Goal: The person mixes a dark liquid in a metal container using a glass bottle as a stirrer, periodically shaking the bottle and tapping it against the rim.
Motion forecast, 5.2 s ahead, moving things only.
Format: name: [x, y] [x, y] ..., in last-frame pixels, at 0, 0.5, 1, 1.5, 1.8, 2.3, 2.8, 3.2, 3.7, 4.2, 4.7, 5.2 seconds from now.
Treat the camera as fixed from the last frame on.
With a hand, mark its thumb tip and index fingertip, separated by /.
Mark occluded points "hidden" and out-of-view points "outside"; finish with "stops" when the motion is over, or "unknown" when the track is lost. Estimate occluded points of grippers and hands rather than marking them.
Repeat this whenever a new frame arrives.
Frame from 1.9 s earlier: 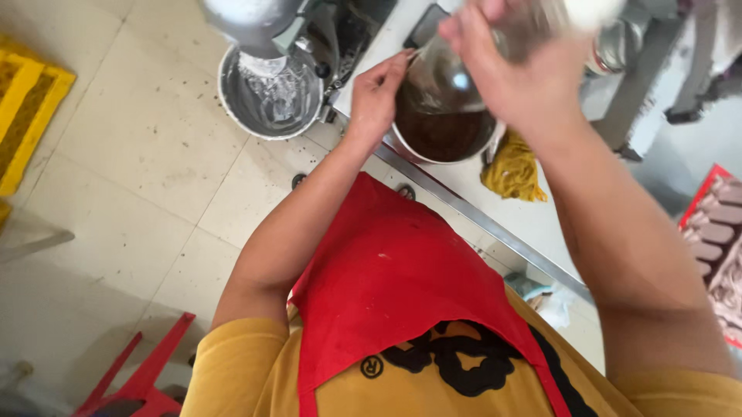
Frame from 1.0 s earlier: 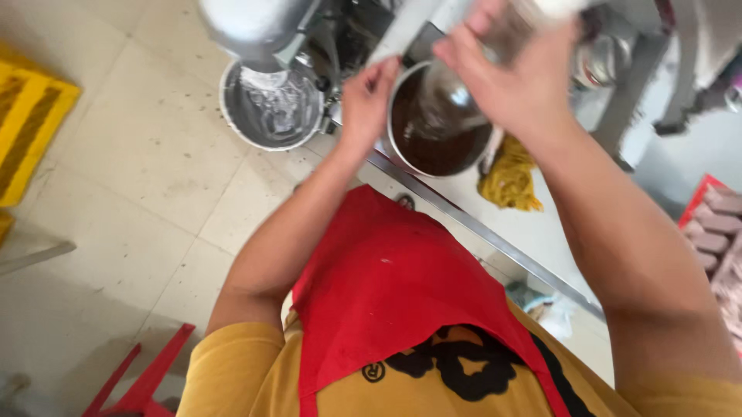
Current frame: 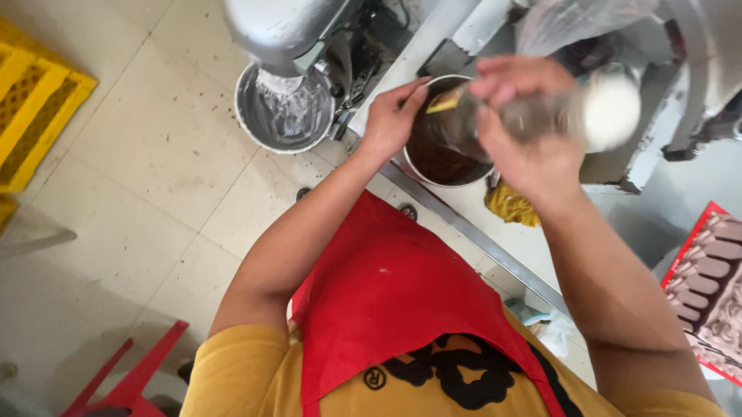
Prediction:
clear glass bottle with white cap: [522, 118] [462, 101] [522, 135] [470, 96] [456, 96] [515, 118] [466, 97] [510, 104] [478, 85] [473, 115] [501, 82] [475, 114]
left hand: [416, 88]/[420, 79] [400, 95]/[402, 81] [418, 83]/[423, 76] [412, 107]/[411, 89] [411, 80]/[423, 73] [410, 95]/[417, 84] [410, 98]/[412, 80] [406, 95]/[410, 85] [412, 86]/[422, 87] [439, 91]/[442, 74] [425, 100]/[432, 91] [415, 101]/[414, 85]
right hand: [472, 109]/[486, 91] [430, 91]/[447, 85] [476, 112]/[488, 101] [444, 101]/[458, 91] [421, 96]/[437, 89] [473, 114]/[490, 109] [435, 108]/[447, 104] [454, 93]/[476, 88] [443, 89]/[458, 81] [457, 107]/[471, 104] [479, 68]/[492, 69] [450, 106]/[466, 93]

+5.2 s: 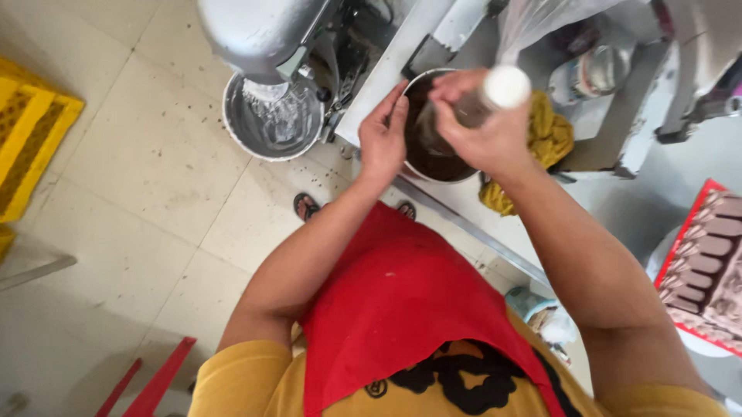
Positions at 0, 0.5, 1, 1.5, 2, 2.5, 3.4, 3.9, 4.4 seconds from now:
clear glass bottle with white cap: [466, 111] [487, 83] [468, 81] [452, 112] [470, 93] [467, 98] [535, 118] [495, 103] [455, 88]
round metal pot of dark mixture: [443, 127] [447, 132] [452, 123] [440, 131] [451, 129] [451, 129] [490, 149] [458, 115] [404, 119]
left hand: [405, 98]/[404, 80] [403, 81]/[410, 75] [413, 90]/[412, 70] [400, 87]/[406, 80] [373, 191]/[365, 165] [356, 221]/[328, 174] [453, 148]/[439, 118] [417, 72]/[417, 60] [375, 94]/[376, 72]
right hand: [439, 104]/[455, 90] [439, 76]/[457, 76] [433, 84]/[449, 79] [425, 98]/[442, 93] [443, 86]/[452, 75] [443, 91]/[461, 75] [515, 92]/[514, 86] unknown

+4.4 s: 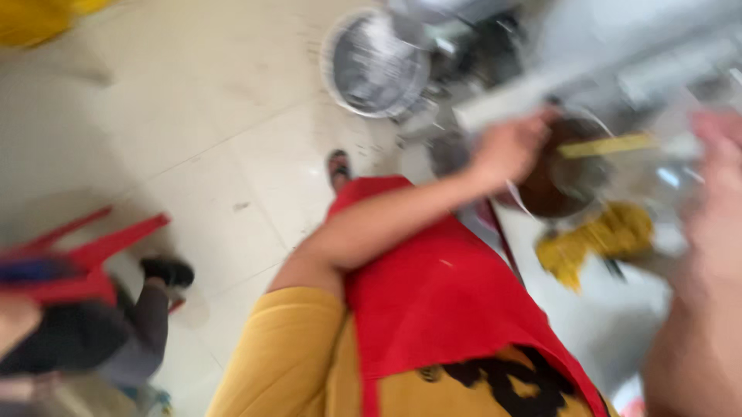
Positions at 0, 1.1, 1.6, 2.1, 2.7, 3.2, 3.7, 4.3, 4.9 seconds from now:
clear glass bottle with white cap: [661, 168] [652, 172] [658, 202] [680, 169] [678, 170] [643, 180] [640, 175] [633, 179] [676, 178]
round metal pot of dark mixture: [559, 164] [574, 195] [585, 191] [583, 189] [591, 188] [582, 191] [586, 190] [589, 180] [580, 203]
left hand: [550, 129]/[562, 113] [570, 139]/[577, 130] [588, 133]/[590, 128] [575, 128]/[578, 129] [553, 150]/[557, 136] [559, 164]/[559, 134] [561, 159]/[566, 131] [563, 145]/[564, 123] [580, 141]/[585, 137]
right hand: [693, 136]/[699, 139] [623, 152]/[643, 154] [636, 170]/[658, 172] [662, 160]/[682, 164] [642, 151]/[657, 156] [639, 156]/[651, 167] [638, 151]/[648, 161] [652, 155]/[669, 158] [664, 149]/[688, 155]

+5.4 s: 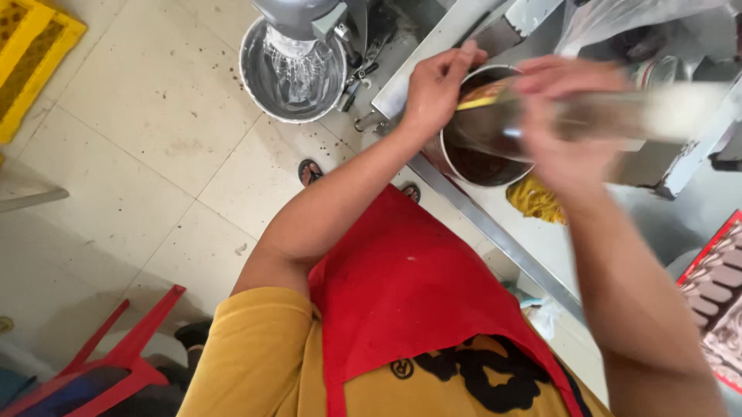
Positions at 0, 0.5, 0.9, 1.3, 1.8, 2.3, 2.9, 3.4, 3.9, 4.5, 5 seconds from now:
clear glass bottle with white cap: [568, 118] [533, 101] [536, 87] [531, 100] [561, 102] [537, 99] [520, 98] [519, 101] [515, 101] [597, 121] [519, 87]
dark pink jar with white lid: hidden hidden hidden hidden outside outside [733, 111] outside hidden hidden hidden
left hand: [464, 52]/[472, 55] [468, 73]/[478, 61] [443, 92]/[445, 76] [440, 92]/[440, 72] [546, 173]/[539, 37] [540, 119]/[547, 38] [526, 113]/[509, 58] [526, 120]/[510, 58] [531, 132]/[510, 61] [433, 114]/[434, 80] [440, 82]/[440, 72]
right hand: [520, 81]/[544, 78] [501, 103]/[523, 98] [501, 86]/[524, 84] [523, 71]/[539, 69] [547, 134]/[611, 55] [734, 152]/outside [718, 130]/outside outside unknown

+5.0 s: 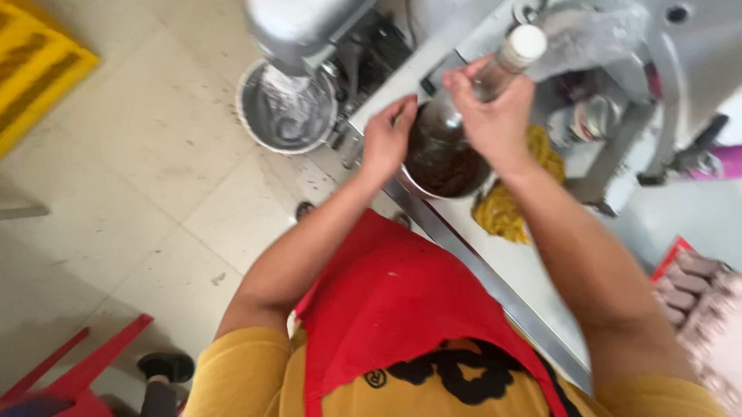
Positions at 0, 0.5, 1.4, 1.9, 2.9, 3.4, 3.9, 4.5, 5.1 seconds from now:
clear glass bottle with white cap: [473, 95] [511, 138] [518, 122] [486, 108] [486, 86] [454, 110] [493, 93] [479, 91] [487, 81]
round metal pot of dark mixture: [448, 148] [444, 147] [448, 150] [459, 143] [435, 133] [445, 142] [437, 140] [440, 134] [444, 128]
left hand: [412, 98]/[413, 92] [418, 105]/[418, 98] [412, 108]/[415, 98] [427, 102]/[424, 92] [418, 85]/[419, 76] [417, 104]/[420, 93] [401, 95]/[405, 88] [403, 102]/[407, 93] [420, 98]/[420, 85]
right hand: [465, 66]/[478, 67] [460, 105]/[473, 105] [472, 95]/[486, 87] [456, 101]/[472, 96] [487, 63]/[499, 66] [440, 93]/[454, 94] [468, 73]/[479, 76] [454, 89]/[468, 85] [481, 67]/[485, 74]

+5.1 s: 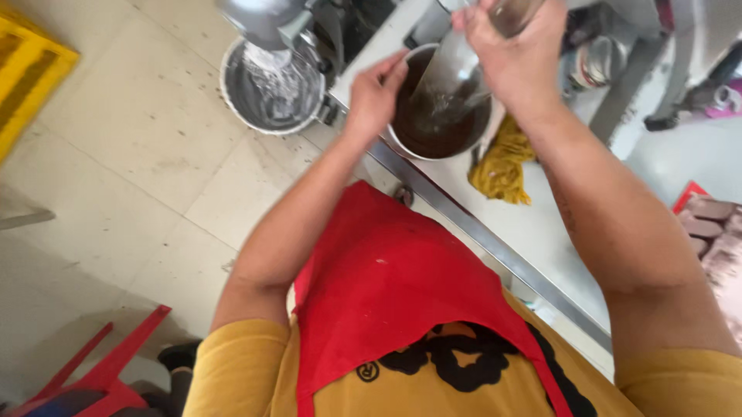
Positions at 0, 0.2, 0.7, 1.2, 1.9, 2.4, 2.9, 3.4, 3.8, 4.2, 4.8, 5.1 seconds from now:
clear glass bottle with white cap: [475, 49] [478, 79] [519, 54] [462, 87] [451, 53] [453, 94] [488, 59] [461, 72] [465, 60] [484, 66] [524, 69] [506, 51]
round metal pot of dark mixture: [438, 104] [442, 113] [448, 118] [443, 116] [435, 117] [438, 119] [441, 116] [445, 122] [430, 98] [446, 113] [437, 111] [440, 109]
left hand: [409, 74]/[409, 60] [410, 79]/[406, 61] [398, 98]/[393, 80] [395, 97]/[390, 77] [394, 86]/[398, 78] [420, 70]/[422, 64] [400, 83]/[399, 70] [398, 82]/[407, 76] [397, 67]/[397, 57] [401, 88]/[394, 69] [395, 107]/[386, 87] [397, 98]/[392, 81]
right hand: [468, 34]/[473, 40] [472, 55]/[479, 54] [471, 27]/[485, 27] [439, 74]/[455, 65] [426, 56]/[435, 55] [443, 74]/[456, 68] [449, 53]/[458, 48] [437, 63]/[449, 54] [437, 58]/[450, 54] [452, 42]/[463, 44] [466, 55]/[479, 47] [463, 50]/[473, 50]

